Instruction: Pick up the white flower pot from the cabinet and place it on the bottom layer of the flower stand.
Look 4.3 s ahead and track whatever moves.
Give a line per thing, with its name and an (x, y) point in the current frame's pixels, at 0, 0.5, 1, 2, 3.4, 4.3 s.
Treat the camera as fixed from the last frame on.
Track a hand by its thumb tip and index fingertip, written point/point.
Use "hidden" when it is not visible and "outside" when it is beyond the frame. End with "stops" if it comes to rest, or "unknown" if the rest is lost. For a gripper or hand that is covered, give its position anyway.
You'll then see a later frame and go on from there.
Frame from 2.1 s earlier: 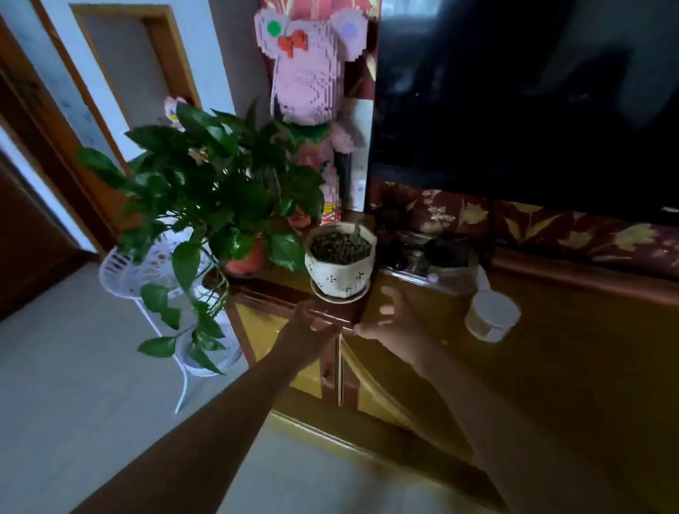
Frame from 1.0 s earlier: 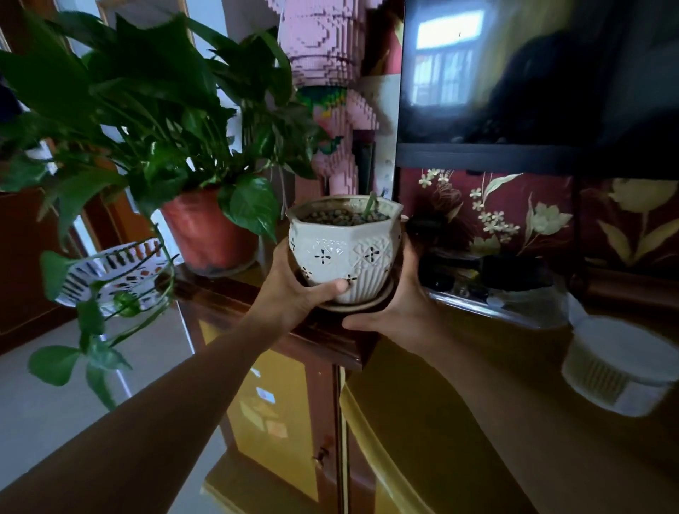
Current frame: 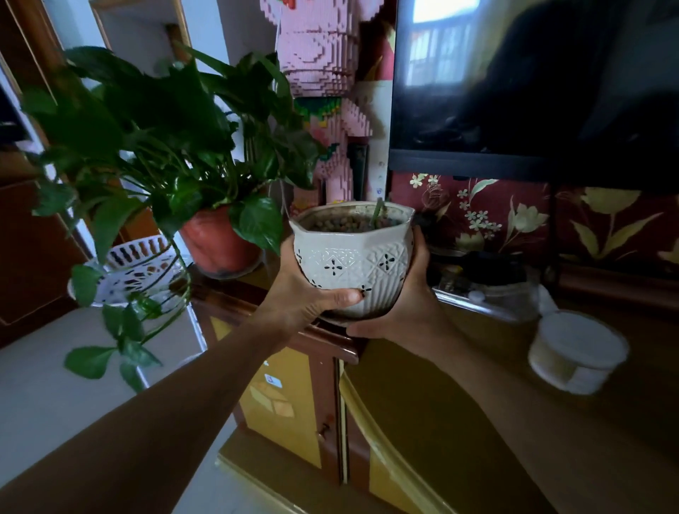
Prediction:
white ceramic flower pot: (352, 260) (346, 109) hidden hidden outside (47, 400)
left hand: (360, 302)/(318, 239) (358, 181)/(283, 101) unknown
right hand: (346, 334)/(409, 225) (323, 247)/(458, 61) unknown

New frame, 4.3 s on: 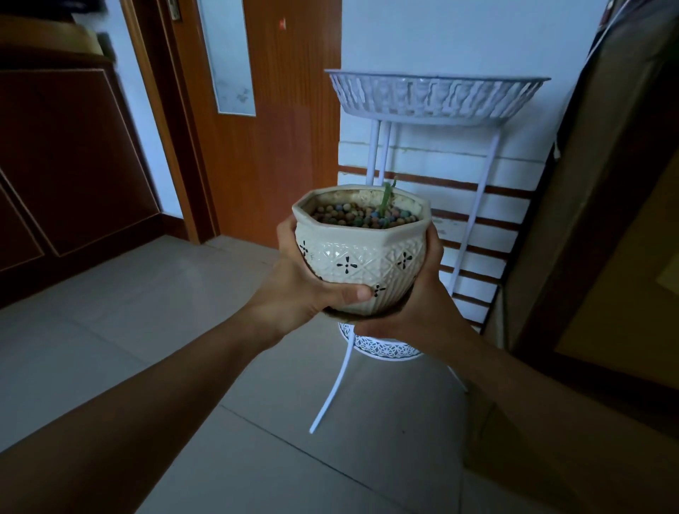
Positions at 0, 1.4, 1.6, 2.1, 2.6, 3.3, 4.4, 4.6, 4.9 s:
white ceramic flower pot: (362, 250) (400, 287) (392, 291) (390, 295) (389, 299) (391, 301) (391, 301) (391, 301) (386, 301)
left hand: (370, 297)/(317, 213) (406, 311)/(377, 274) (402, 317)/(374, 277) (402, 319)/(370, 284) (398, 318)/(369, 285) (404, 326)/(372, 288) (378, 291)/(371, 283) (382, 289)/(369, 284) (392, 291)/(372, 292)
right hand: (354, 333)/(418, 214) (401, 327)/(430, 266) (394, 331)/(422, 271) (390, 329)/(419, 272) (392, 330)/(418, 274) (405, 320)/(411, 284) (408, 289)/(409, 278) (409, 288)/(410, 278) (416, 288)/(422, 284)

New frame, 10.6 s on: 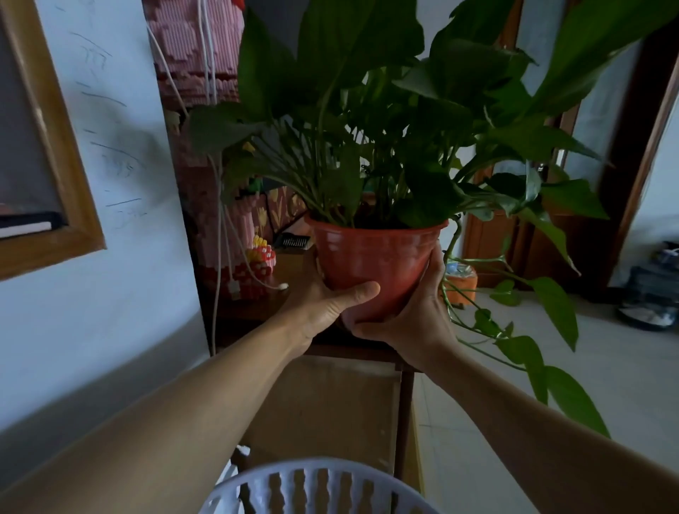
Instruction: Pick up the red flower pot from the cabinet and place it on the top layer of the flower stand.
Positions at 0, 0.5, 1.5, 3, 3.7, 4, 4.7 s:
red flower pot with leafy plant: (376, 271) (440, 209) hidden outside outside outside outside
left hand: (386, 291)/(339, 245) (478, 226)/(367, 174) unknown
right hand: (348, 328)/(432, 235) (401, 299)/(534, 149) unknown

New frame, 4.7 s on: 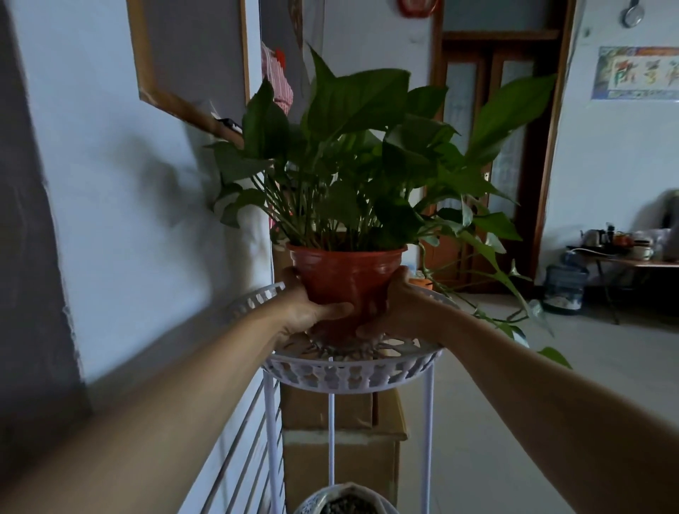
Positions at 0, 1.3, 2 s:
left hand: (355, 310)/(313, 277) (335, 331)/(311, 256) (350, 325)/(323, 268)
right hand: (358, 331)/(399, 268) (367, 328)/(400, 248) (360, 325)/(404, 252)

